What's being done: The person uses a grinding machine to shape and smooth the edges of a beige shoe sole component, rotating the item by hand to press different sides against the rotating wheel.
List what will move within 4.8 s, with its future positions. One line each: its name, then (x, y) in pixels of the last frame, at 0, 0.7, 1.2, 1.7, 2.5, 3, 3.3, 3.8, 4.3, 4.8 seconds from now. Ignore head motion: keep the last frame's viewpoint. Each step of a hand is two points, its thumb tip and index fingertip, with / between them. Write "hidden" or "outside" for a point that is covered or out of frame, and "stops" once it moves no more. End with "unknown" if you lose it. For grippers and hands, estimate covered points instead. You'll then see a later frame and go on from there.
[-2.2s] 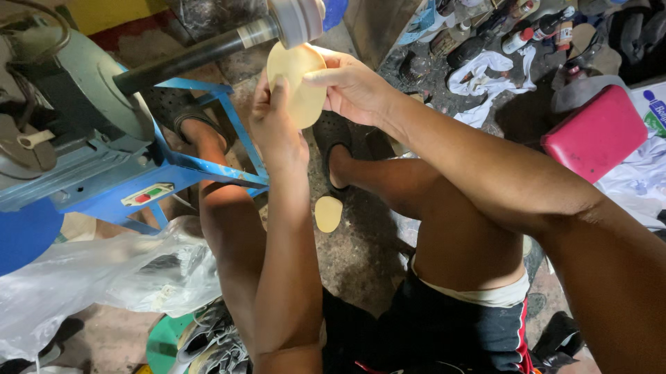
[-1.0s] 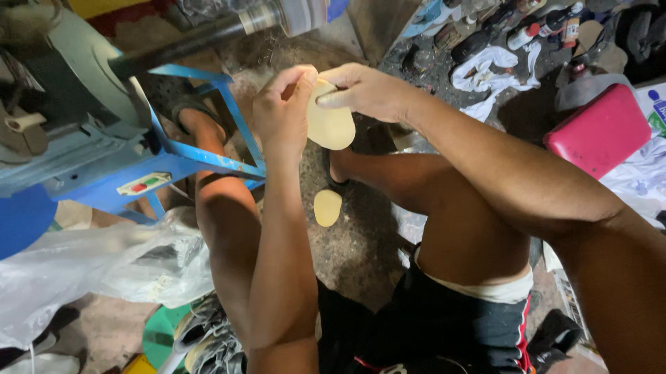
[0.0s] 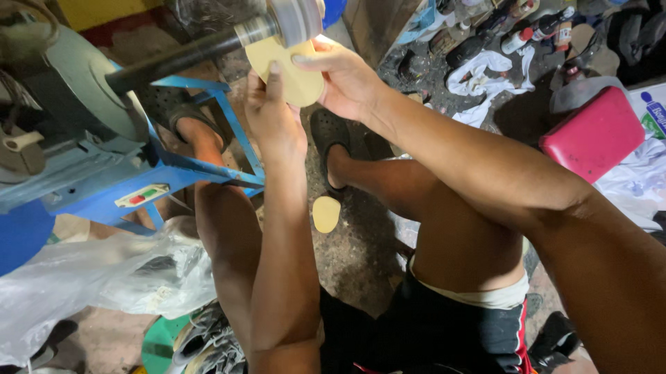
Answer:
beige oval shoe sole piece: (285, 65) (294, 78) (284, 74) (292, 70) (318, 109) (289, 82) (289, 70) (305, 80) (330, 109) (308, 90)
left hand: (271, 69)/(274, 55) (283, 83)/(283, 69) (272, 73)/(282, 69) (278, 70)/(282, 54) (285, 70)/(290, 77) (266, 68)/(273, 56) (266, 53)/(274, 40) (285, 68)/(293, 58) (304, 71)/(305, 70) (292, 84)/(291, 74)
right hand: (301, 58)/(285, 41) (310, 75)/(286, 49) (296, 63)/(284, 51) (306, 59)/(289, 42) (312, 96)/(297, 90) (298, 76)/(280, 58) (301, 58)/(287, 42) (317, 74)/(295, 51) (325, 95)/(313, 95) (316, 78)/(298, 64)

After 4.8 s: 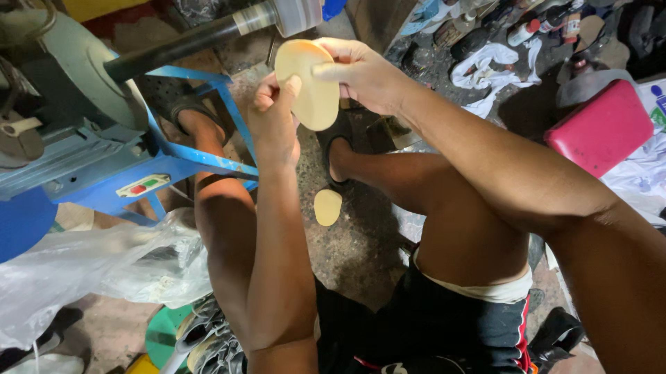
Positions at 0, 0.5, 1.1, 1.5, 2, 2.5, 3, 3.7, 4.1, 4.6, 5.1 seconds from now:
beige oval shoe sole piece: (308, 84) (298, 67) (307, 78) (296, 71) (304, 74) (317, 98) (305, 102) (298, 72) (305, 73) (285, 65) (292, 60)
left hand: (291, 78)/(291, 68) (282, 64)/(283, 52) (291, 68)/(289, 52) (280, 65)/(256, 46) (290, 72)/(263, 49) (300, 79)/(300, 71) (259, 78)/(263, 69) (272, 69)/(252, 53) (278, 70)/(256, 50) (268, 67)/(247, 49) (279, 65)/(248, 39)
right hand: (316, 72)/(298, 58) (305, 50)/(290, 36) (314, 63)/(294, 44) (306, 57)/(291, 39) (313, 64)/(293, 40) (315, 93)/(302, 85) (316, 95)/(297, 75) (302, 51)/(288, 39) (310, 53)/(295, 37) (298, 62)/(282, 41) (304, 61)/(286, 37)

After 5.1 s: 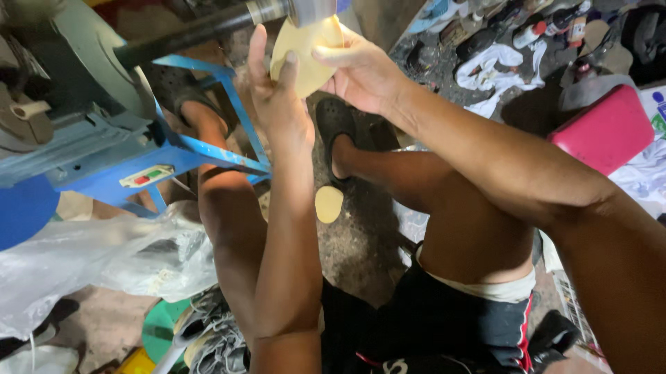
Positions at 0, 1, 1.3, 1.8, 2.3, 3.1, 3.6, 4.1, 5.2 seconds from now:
beige oval shoe sole piece: (306, 54) (280, 55) (280, 52) (289, 57) (275, 46) (277, 48) (278, 54) (279, 34) (295, 124)
left hand: (293, 59)/(261, 31) (277, 58)/(274, 49) (280, 54)/(267, 47) (291, 64)/(289, 55) (284, 65)/(285, 58) (290, 63)/(284, 56) (269, 57)/(272, 50) (264, 33)/(272, 26) (284, 124)/(286, 112)
right hand: (319, 55)/(301, 30) (304, 53)/(295, 43) (306, 47)/(298, 37) (316, 57)/(301, 42) (311, 53)/(297, 47) (316, 57)/(295, 35) (309, 59)/(295, 45) (308, 43)/(300, 35) (328, 120)/(312, 136)

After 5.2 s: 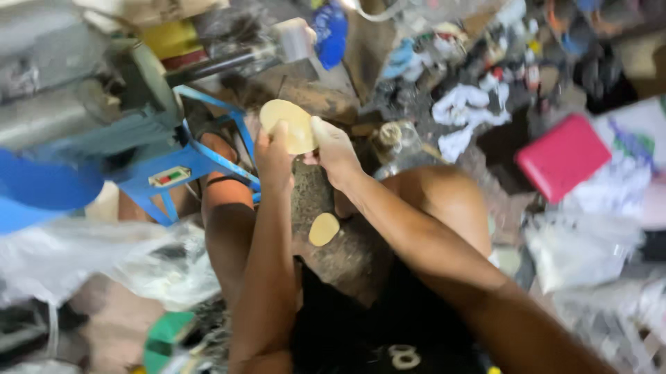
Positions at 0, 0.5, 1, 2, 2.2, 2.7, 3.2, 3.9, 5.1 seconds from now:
beige oval shoe sole piece: (289, 126) (303, 97) (286, 61) (292, 62) (290, 56) (296, 65) (291, 62) (347, 85) (188, 140)
left hand: (281, 126)/(283, 119) (292, 104)/(295, 98) (273, 62)/(280, 61) (278, 62)/(285, 61) (278, 63)/(285, 60) (284, 67)/(293, 65) (272, 63)/(280, 55) (309, 124)/(294, 109) (166, 159)/(170, 153)
right hand: (314, 119)/(302, 133) (312, 105)/(309, 97) (297, 72)/(292, 62) (299, 69)/(294, 68) (302, 65)/(297, 58) (309, 69)/(301, 58) (295, 65)/(293, 59) (335, 82)/(330, 63) (196, 145)/(190, 135)

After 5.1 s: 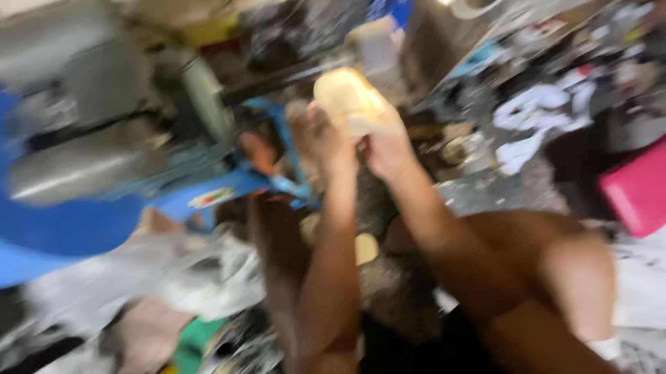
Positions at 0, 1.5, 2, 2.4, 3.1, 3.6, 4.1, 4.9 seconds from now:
beige oval shoe sole piece: (349, 101) (498, 45) (504, 57) (501, 76) (496, 59) (499, 75) (499, 66) (503, 77)
left hand: (321, 112)/(324, 105) (471, 32)/(492, 32) (477, 43)/(495, 30) (476, 61)/(491, 54) (476, 46)/(493, 32) (478, 63)/(490, 45) (481, 48)/(493, 34) (481, 67)/(493, 55)
right hand: (357, 112)/(355, 99) (507, 53)/(506, 28) (512, 66)/(513, 32) (512, 72)/(510, 39) (503, 60)/(506, 26) (506, 77)/(515, 31) (510, 57)/(506, 31) (513, 75)/(506, 45)

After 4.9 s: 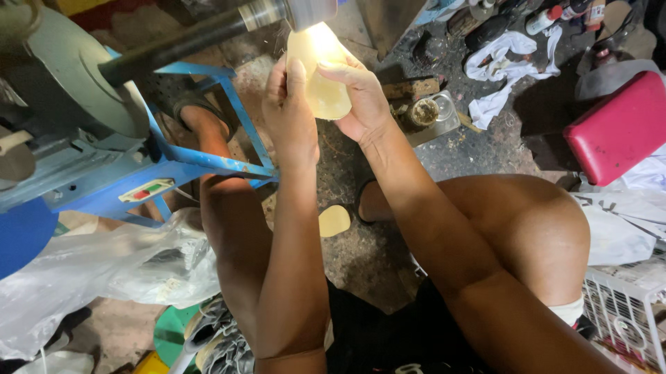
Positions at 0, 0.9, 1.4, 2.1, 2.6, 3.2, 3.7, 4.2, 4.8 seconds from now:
beige oval shoe sole piece: (317, 71) (310, 72) (291, 64) (287, 60) (267, 52) (281, 59) (282, 54) (287, 53) (271, 51)
left hand: (293, 66)/(300, 51) (288, 64)/(293, 52) (282, 63)/(279, 47) (264, 69)/(260, 54) (266, 49)/(274, 43) (283, 62)/(291, 58) (280, 58)/(281, 54) (288, 53)/(298, 52) (265, 45)/(283, 55)
right hand: (322, 67)/(306, 39) (331, 46)/(313, 40) (304, 48)/(293, 20) (321, 42)/(311, 37) (299, 44)/(289, 33) (315, 56)/(300, 29) (308, 53)/(296, 38) (317, 46)/(301, 27) (299, 53)/(287, 39)

